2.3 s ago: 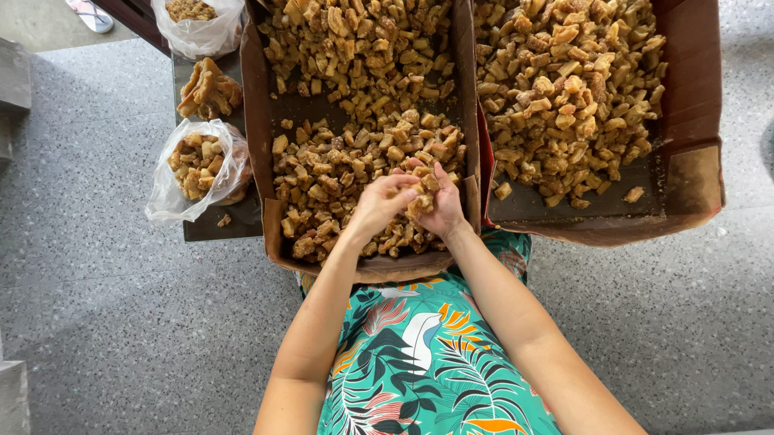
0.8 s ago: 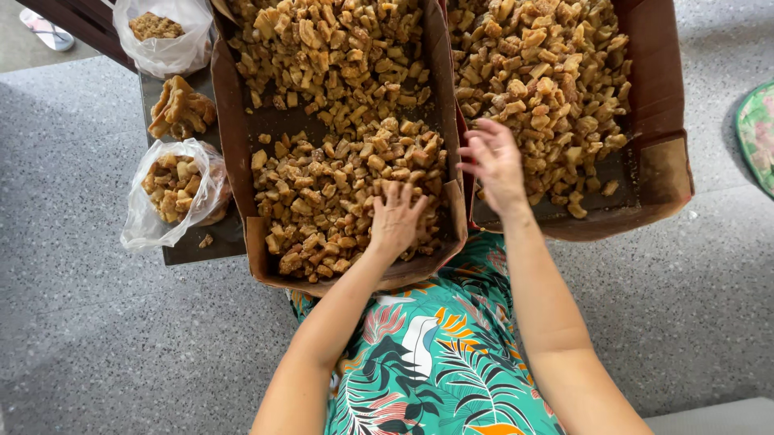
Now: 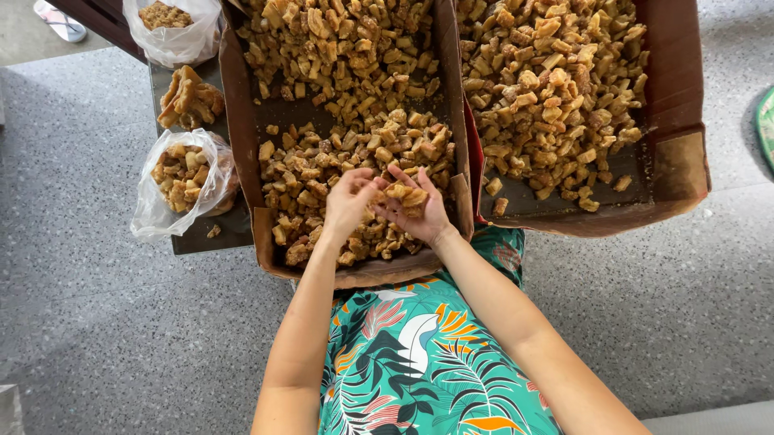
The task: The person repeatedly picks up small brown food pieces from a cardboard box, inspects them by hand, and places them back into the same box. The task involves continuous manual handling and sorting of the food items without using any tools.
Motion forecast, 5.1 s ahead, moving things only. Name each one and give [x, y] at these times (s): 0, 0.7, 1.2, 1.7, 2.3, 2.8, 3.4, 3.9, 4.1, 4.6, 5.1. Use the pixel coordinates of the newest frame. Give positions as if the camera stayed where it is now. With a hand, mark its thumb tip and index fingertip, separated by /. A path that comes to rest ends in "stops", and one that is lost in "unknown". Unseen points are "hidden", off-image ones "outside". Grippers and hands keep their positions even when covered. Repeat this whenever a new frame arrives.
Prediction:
handful of brown food pieces: [405, 196] [401, 198] [408, 197] [406, 197] [397, 207] [398, 208] [410, 191] [506, 155] [605, 142] hidden hidden
left hand: [375, 187]/[370, 171] [365, 153]/[386, 156] [374, 168]/[378, 156] [380, 172]/[387, 156] [389, 176]/[384, 179] [391, 192]/[390, 181] [386, 194]/[391, 157] [353, 206]/[357, 186] [376, 210]/[377, 181] [400, 221]/[380, 190] [377, 205]/[383, 178]
right hand: [424, 168]/[392, 167] [439, 162]/[390, 164] [440, 163]/[401, 160] [436, 163]/[393, 166] [398, 186]/[384, 182] [400, 183]/[389, 182] [420, 171]/[399, 162] [518, 135]/[516, 123] [635, 104]/[650, 92] [452, 143]/[441, 147] [417, 167]/[388, 167]

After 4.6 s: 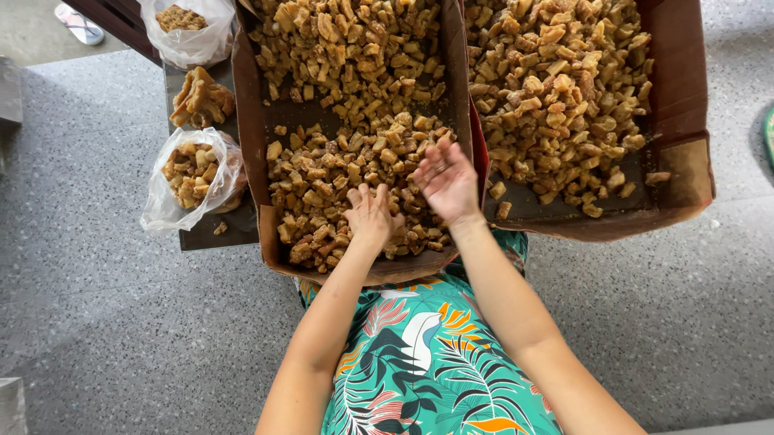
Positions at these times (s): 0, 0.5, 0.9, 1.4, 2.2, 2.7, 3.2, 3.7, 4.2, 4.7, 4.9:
handful of brown food pieces: hidden [383, 195] [407, 193] [418, 194] [406, 193] [416, 194] [425, 182] [419, 182] [419, 190] [416, 189] [412, 187]
left hand: [401, 222]/[383, 191] [378, 205]/[385, 179] [363, 201]/[381, 166] [373, 232]/[370, 207] [368, 174]/[383, 163] [395, 200]/[419, 176] [389, 221]/[392, 193] [355, 202]/[354, 188] [395, 194]/[418, 159] [392, 167]/[396, 150] [374, 166]/[379, 149]
right hand: [453, 144]/[442, 148] [419, 168]/[390, 168] [434, 164]/[400, 162] [425, 167]/[406, 157] [437, 163]/[397, 162] [433, 164]/[399, 163] [448, 158]/[419, 152] [442, 160]/[413, 153] [436, 164]/[405, 159] stops

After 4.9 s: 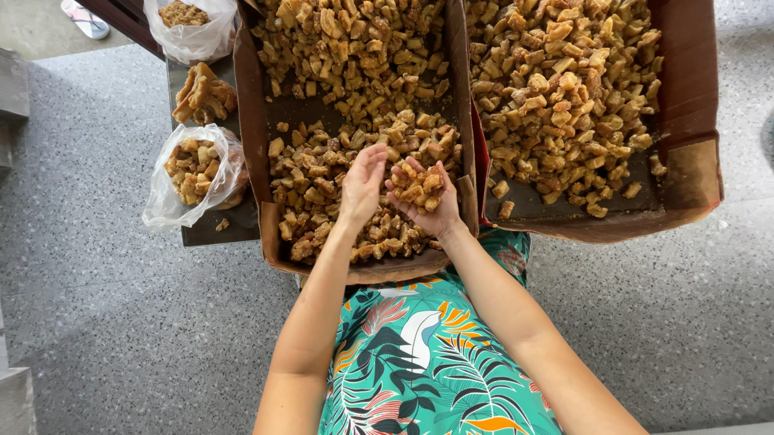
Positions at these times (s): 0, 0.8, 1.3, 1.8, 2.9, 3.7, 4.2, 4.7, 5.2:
left hand: [380, 164]/[385, 147] [367, 212]/[374, 200] [365, 193]/[368, 173] [400, 177]/[404, 158] [420, 242]/[413, 217] [362, 177]/[339, 158] [366, 213]/[362, 190] [377, 195]/[375, 187] [411, 212]/[397, 198]
right hand: [441, 161]/[408, 157] [450, 160]/[422, 154] [448, 159]/[419, 151] [446, 161]/[418, 157] [603, 85]/[641, 70] [389, 186]/[403, 158] [394, 186]/[389, 177] [442, 166]/[404, 163] [444, 165]/[395, 162]

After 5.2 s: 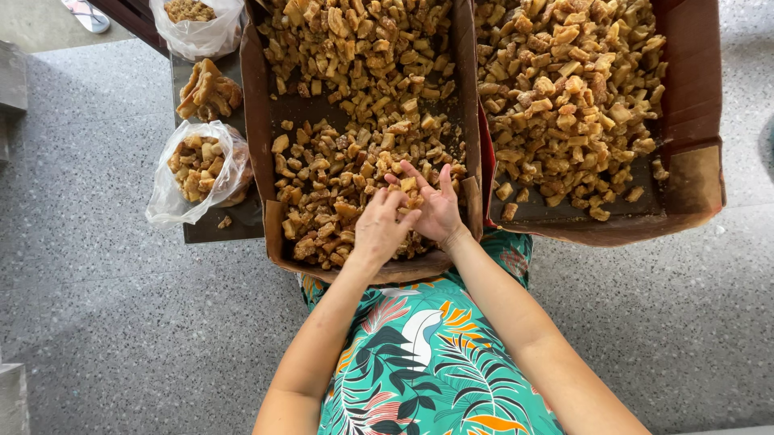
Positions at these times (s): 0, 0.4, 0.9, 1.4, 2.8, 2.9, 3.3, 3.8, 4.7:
left hand: [417, 212]/[403, 199] [395, 192]/[396, 190] [396, 194]/[391, 189] [394, 193]/[400, 188] [402, 188]/[405, 176] [401, 184]/[407, 172] [384, 196]/[384, 172] [400, 202]/[410, 204] [409, 183]/[410, 151]
right hand: [451, 165]/[402, 162] [435, 171]/[400, 168] [405, 190]/[399, 189] [410, 186]/[402, 188] [451, 164]/[402, 167] [451, 170]/[405, 172] [454, 166]/[409, 165] [451, 165]/[407, 163] [446, 168]/[403, 171]

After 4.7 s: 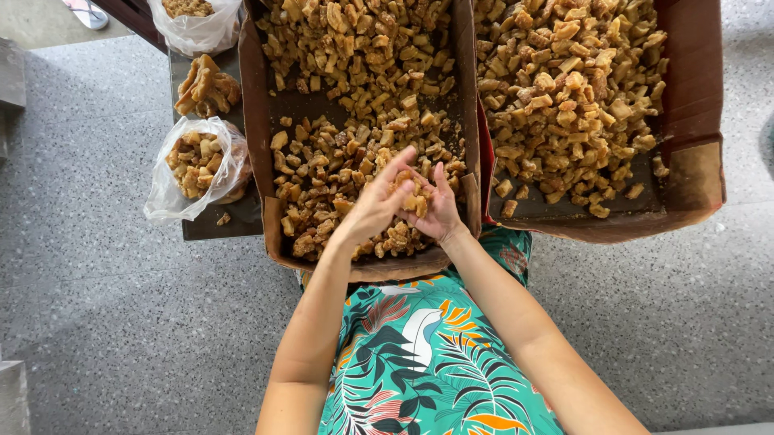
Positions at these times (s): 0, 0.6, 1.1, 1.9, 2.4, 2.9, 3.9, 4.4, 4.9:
handful of brown food pieces: [415, 196] [413, 195] [409, 202] [446, 180] [427, 181] [423, 191] [420, 190] [417, 190] [452, 172]
left hand: [406, 181]/[408, 149] [400, 191]/[392, 179] [398, 188]/[399, 179] [368, 177]/[372, 165] [372, 201]/[370, 184] [412, 201]/[420, 171] [399, 195]/[405, 181] [406, 190]/[403, 185] [404, 193]/[409, 176]
right hand: [444, 166]/[401, 169] [419, 177]/[409, 166] [412, 180]/[404, 179] [468, 160]/[453, 154] [452, 158]/[429, 151] [440, 163]/[410, 156] [438, 162]/[411, 156] [433, 165]/[407, 156] [479, 150]/[457, 139]

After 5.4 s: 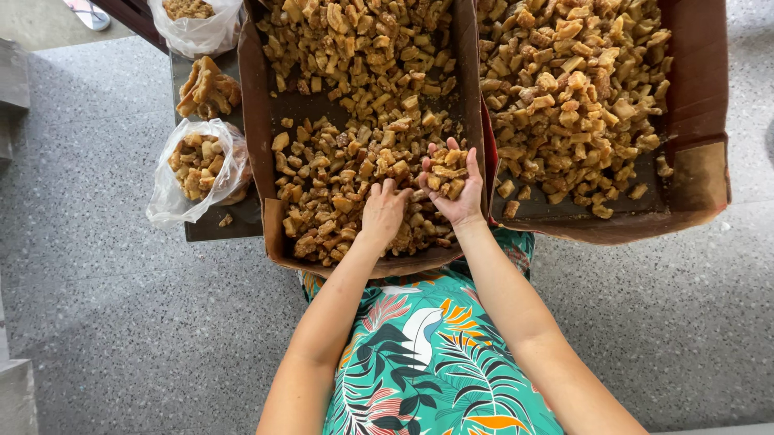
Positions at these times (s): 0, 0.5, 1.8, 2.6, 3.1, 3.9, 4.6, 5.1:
handful of brown food pieces: [447, 172] [442, 174] [420, 185] [416, 184] [416, 184] [600, 85] hidden hidden
left hand: [396, 203]/[410, 189] [395, 196]/[397, 192] [389, 165]/[390, 158] [363, 155]/[372, 160] [367, 165]/[366, 159] [385, 214]/[373, 187] [413, 188]/[406, 142] [372, 210]/[372, 182]
right hand: [474, 149]/[451, 140] [469, 151]/[446, 141] [446, 156]/[414, 152] [444, 158]/[410, 157] [445, 159]/[415, 154] [659, 62]/[620, 50] [448, 154]/[441, 156] [450, 165]/[440, 165]

